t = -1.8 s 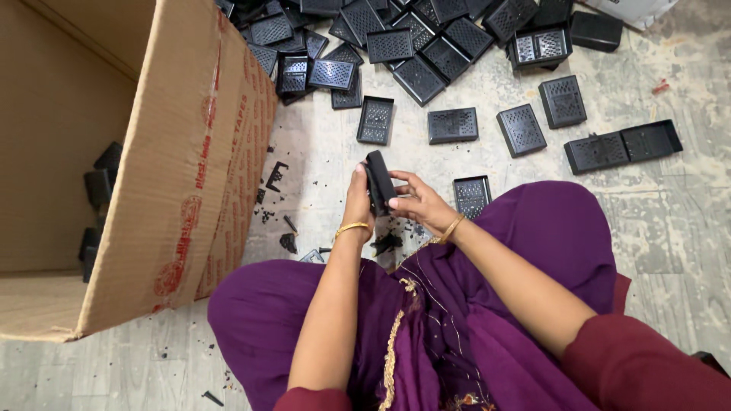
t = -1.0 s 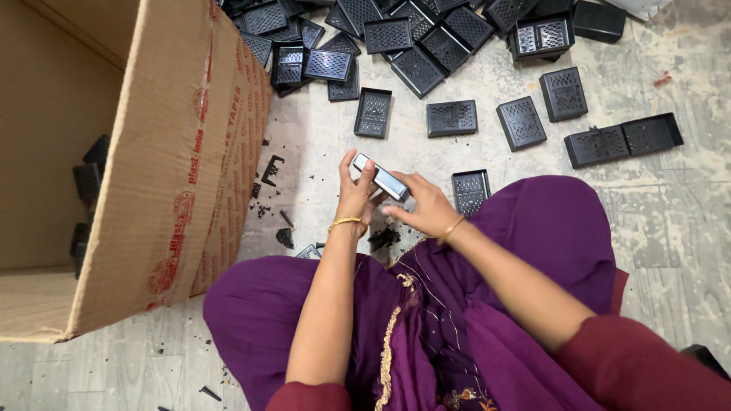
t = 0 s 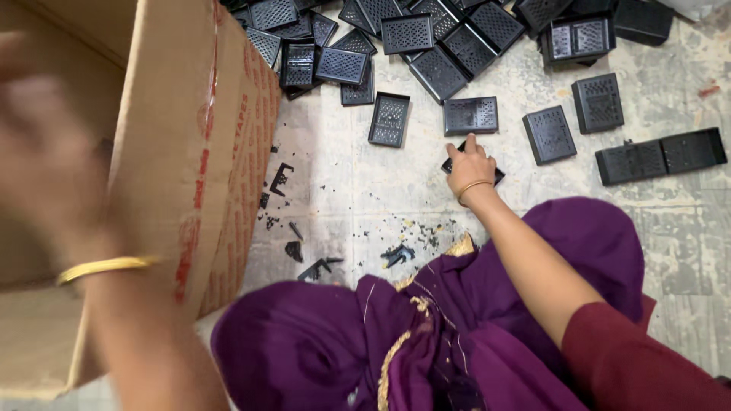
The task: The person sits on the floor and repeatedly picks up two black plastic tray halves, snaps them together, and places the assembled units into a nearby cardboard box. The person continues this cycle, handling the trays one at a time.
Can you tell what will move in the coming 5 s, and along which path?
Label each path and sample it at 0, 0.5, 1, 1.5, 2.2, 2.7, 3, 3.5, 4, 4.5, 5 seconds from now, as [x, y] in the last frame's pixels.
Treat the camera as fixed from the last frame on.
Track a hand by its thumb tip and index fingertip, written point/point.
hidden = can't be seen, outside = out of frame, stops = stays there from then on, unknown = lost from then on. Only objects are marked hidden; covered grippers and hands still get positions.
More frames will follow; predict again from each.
black plastic tray half: [472, 168] [461, 165] [457, 173] [461, 177] [461, 177] [461, 177] [459, 175] [430, 169] [417, 196] [408, 213] [408, 209]
black perforated tray lid: hidden hidden hidden hidden [329, 225] [340, 216] [339, 214] [362, 172] [396, 204] [400, 211] [403, 207]
black perforated tray lid: [340, 65] [340, 65] [320, 70] [328, 181] [328, 181] [328, 181] [324, 185] [318, 191] stops
black plastic tray half: [298, 65] [319, 134] [337, 197] [355, 255] [362, 258] stops
black perforated tray lid: hidden hidden [374, 88] [376, 168] stops
black perforated tray lid: hidden hidden [405, 116] [399, 140] stops
black perforated tray lid: hidden hidden [340, 42] [340, 75] stops
black plastic tray half: [597, 103] [597, 103] [597, 103] [597, 103] [597, 103] [566, 139] [556, 133] stops
black plastic tray half: [630, 162] [630, 162] [630, 162] [630, 162] [630, 162] [585, 178] stops
black plastic tray half: [693, 151] [693, 151] [693, 151] [693, 151] [693, 151] [637, 133] [606, 122] stops
left hand: [138, 80]/[125, 56] [316, 35]/[298, 15] [359, 134]/[351, 100] [363, 208]/[356, 167] [316, 191]/[306, 174] [329, 206]/[336, 187] [332, 209]/[342, 191] [355, 169]/[352, 161] [388, 189]/[380, 165] [396, 194]/[383, 170] [389, 183]/[387, 187]
right hand: [453, 176]/[449, 147] [449, 194]/[452, 160] [452, 163]/[461, 139] [529, 13]/outside [562, 74]/[582, 54] [569, 130]/[593, 121] [442, 182]/[462, 142] [426, 197]/[449, 150] [416, 221]/[422, 183] [425, 224]/[414, 194] [418, 223]/[423, 197]

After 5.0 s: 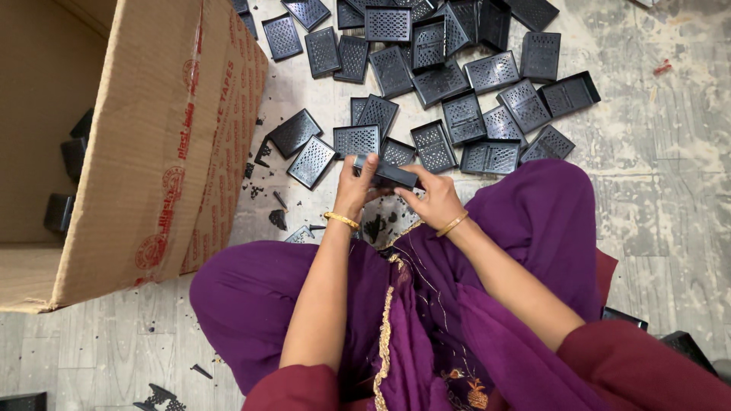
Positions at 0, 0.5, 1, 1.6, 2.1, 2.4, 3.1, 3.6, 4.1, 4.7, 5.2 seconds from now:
black plastic tray half: [386, 174] [342, 121] hidden hidden hidden hidden hidden hidden hidden hidden hidden
black perforated tray lid: [384, 178] [339, 125] hidden hidden hidden hidden hidden hidden hidden hidden hidden
black perforated tray lid: [312, 162] [312, 162] [312, 162] [312, 162] [344, 136] [378, 164] [371, 151] [308, 125] [373, 154] [373, 147] [69, 46]
black plastic tray half: [344, 227] [344, 227] [344, 227] [388, 191] [403, 138] [384, 136] [378, 148] [416, 107] [380, 133] [380, 145] [71, 42]
left hand: [370, 154]/[369, 162] [323, 134]/[312, 113] [107, 107]/[105, 99] [367, 167]/[364, 157] [371, 155]/[348, 128] [382, 150]/[378, 133] [369, 144]/[359, 128] [299, 116]/[298, 109] [374, 144]/[371, 120] [365, 137]/[363, 122] [59, 51]/[50, 47]
right hand: [398, 193]/[402, 168] [413, 178]/[413, 159] [413, 174]/[412, 164] [388, 191]/[383, 176] [401, 158]/[407, 130] [392, 157]/[390, 124] [389, 175]/[396, 148] [422, 137]/[428, 111] [397, 159]/[391, 125] [388, 172]/[394, 143] [419, 154]/[423, 123]

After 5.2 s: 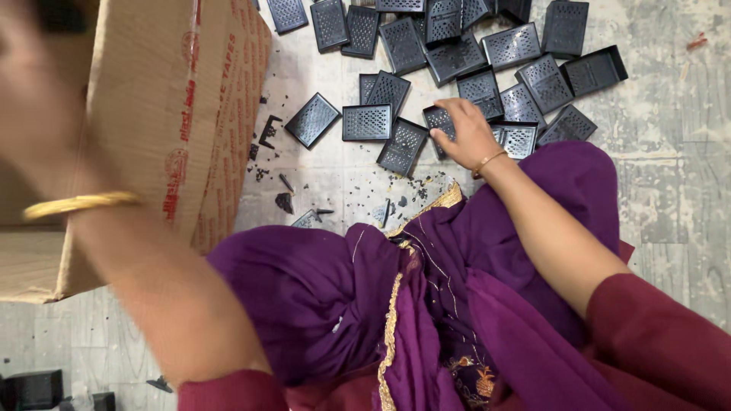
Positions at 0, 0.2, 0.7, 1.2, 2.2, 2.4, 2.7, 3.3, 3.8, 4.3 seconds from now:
black perforated tray lid: [312, 120] [312, 120] [312, 120] [324, 147] [388, 135] [396, 127] [395, 129] [33, 126] hidden hidden
black perforated tray lid: [57, 16] [54, 61] hidden hidden hidden hidden hidden hidden hidden hidden
black plastic tray half: [59, 11] [57, 54] hidden hidden hidden hidden hidden hidden hidden hidden
black perforated tray lid: [367, 122] [367, 122] [367, 122] [367, 122] [367, 122] [367, 122] [367, 122] [367, 122] [374, 121] [339, 102]
black plastic tray half: [512, 139] [512, 139] [512, 139] [511, 141] [479, 110] stops
black plastic tray half: [443, 128] [443, 123] [443, 126] [424, 124] [424, 124] [424, 124] [424, 124] [424, 124] [419, 127] [417, 112]
black plastic tray half: [481, 94] [481, 94] [481, 94] [456, 99] [403, 132] [400, 122] [398, 125] [34, 120] hidden hidden
left hand: [47, 22]/[37, 18] [10, 30]/[41, 41] [274, 74]/[269, 51] [337, 141]/[336, 135] [391, 125]/[390, 104] [383, 118]/[377, 96] [384, 114]/[383, 99] [72, 116]/[24, 76] [359, 113]/[366, 80] [344, 120]/[329, 83]
right hand: [431, 135]/[435, 102] [432, 143]/[437, 114] [448, 140]/[452, 111] [457, 117]/[474, 92] [418, 145]/[412, 116] [410, 158]/[410, 122] [406, 153]/[413, 124] [426, 138]/[425, 112] [410, 159]/[412, 139] [426, 137]/[425, 126]

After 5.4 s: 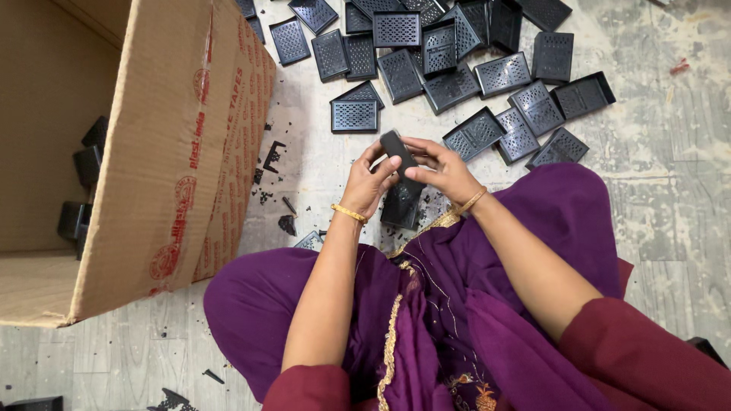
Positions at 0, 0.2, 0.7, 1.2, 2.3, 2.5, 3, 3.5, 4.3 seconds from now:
black plastic tray half: [401, 205] [401, 205] [401, 205] [401, 205] [401, 205] [401, 205] [404, 201] [423, 131] [396, 149]
black perforated tray lid: [391, 160] [394, 161] [385, 154] [396, 160] [168, 74] hidden hidden hidden hidden
black perforated tray lid: [355, 115] [355, 115] [355, 115] [355, 115] [355, 115] [355, 115] [355, 115] [374, 123] [363, 159]
black perforated tray lid: [330, 55] [330, 55] [330, 55] [330, 55] [330, 55] [330, 55] [330, 55] [341, 85] [337, 130]
black perforated tray lid: [360, 56] [360, 56] [360, 56] [360, 56] [360, 56] [360, 56] [360, 56] [366, 83] [359, 120]
black plastic tray half: [399, 154] [399, 157] [406, 147] [398, 155] [168, 68] hidden hidden hidden hidden
left hand: [397, 160]/[390, 139] [393, 156]/[386, 141] [391, 154]/[384, 135] [388, 152]/[386, 141] [196, 106]/[164, 77] unknown
right hand: [410, 173]/[405, 139] [407, 185]/[403, 143] [414, 164]/[410, 132] [407, 182]/[400, 143] [431, 158]/[435, 128] [436, 154]/[438, 130] [420, 217]/[378, 208] [418, 151]/[443, 110] [411, 174]/[408, 140]

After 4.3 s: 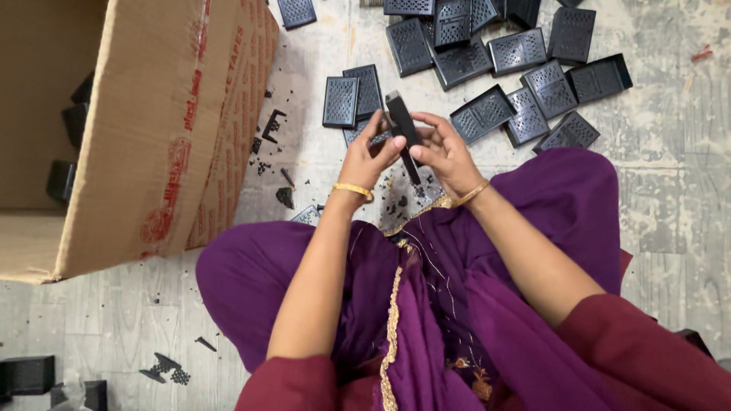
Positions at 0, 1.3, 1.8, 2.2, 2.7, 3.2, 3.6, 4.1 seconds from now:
black perforated tray lid: [340, 102] [340, 102] [348, 103] [349, 111] [407, 141] [399, 127] [354, 84] hidden
black plastic tray half: [482, 115] [482, 115] [451, 125] [433, 124] [408, 107] [403, 120] [358, 74] hidden
black plastic tray half: [525, 116] [525, 116] [525, 116] [525, 116] [525, 116] [525, 116] [525, 116] [481, 114]
black plastic tray half: [549, 89] [549, 89] [549, 89] [549, 89] [549, 89] [549, 89] [549, 89] [536, 97]
right hand: [415, 151]/[414, 116] [471, 97]/[475, 71] [441, 154]/[439, 115] [436, 148]/[417, 107] [419, 133]/[422, 106] [408, 169]/[419, 120] [418, 149]/[423, 111] [481, 142]/[491, 94]

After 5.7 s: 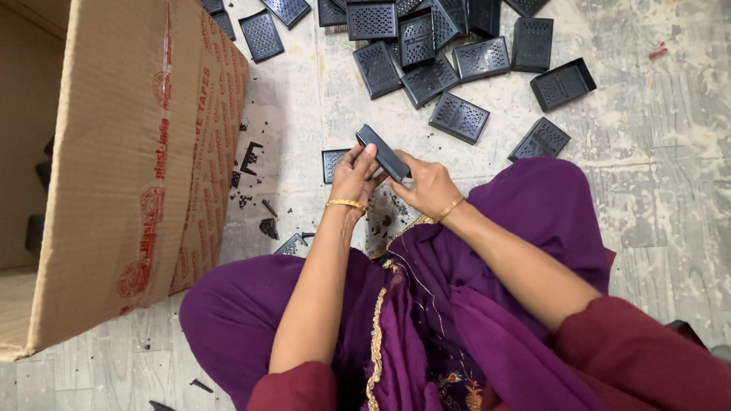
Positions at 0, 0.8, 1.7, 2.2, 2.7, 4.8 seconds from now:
black perforated tray lid: [340, 166] [340, 166] [379, 166] [393, 171] [373, 156] hidden
black perforated tray lid: [379, 158] outside hidden hidden hidden hidden
black plastic tray half: [384, 153] outside hidden hidden hidden hidden
black plastic tray half: [459, 118] [453, 116] [380, 149] [388, 144] [387, 155] hidden
left hand: [369, 145]/[370, 140] [32, 212]/outside [367, 153]/[358, 132] [377, 158]/[374, 139] [362, 149]/[360, 132] unknown
right hand: [390, 182]/[394, 147] [453, 148]/[462, 107] [388, 168]/[385, 137] [399, 164]/[394, 135] [401, 172]/[393, 142] [523, 146]/[543, 136]

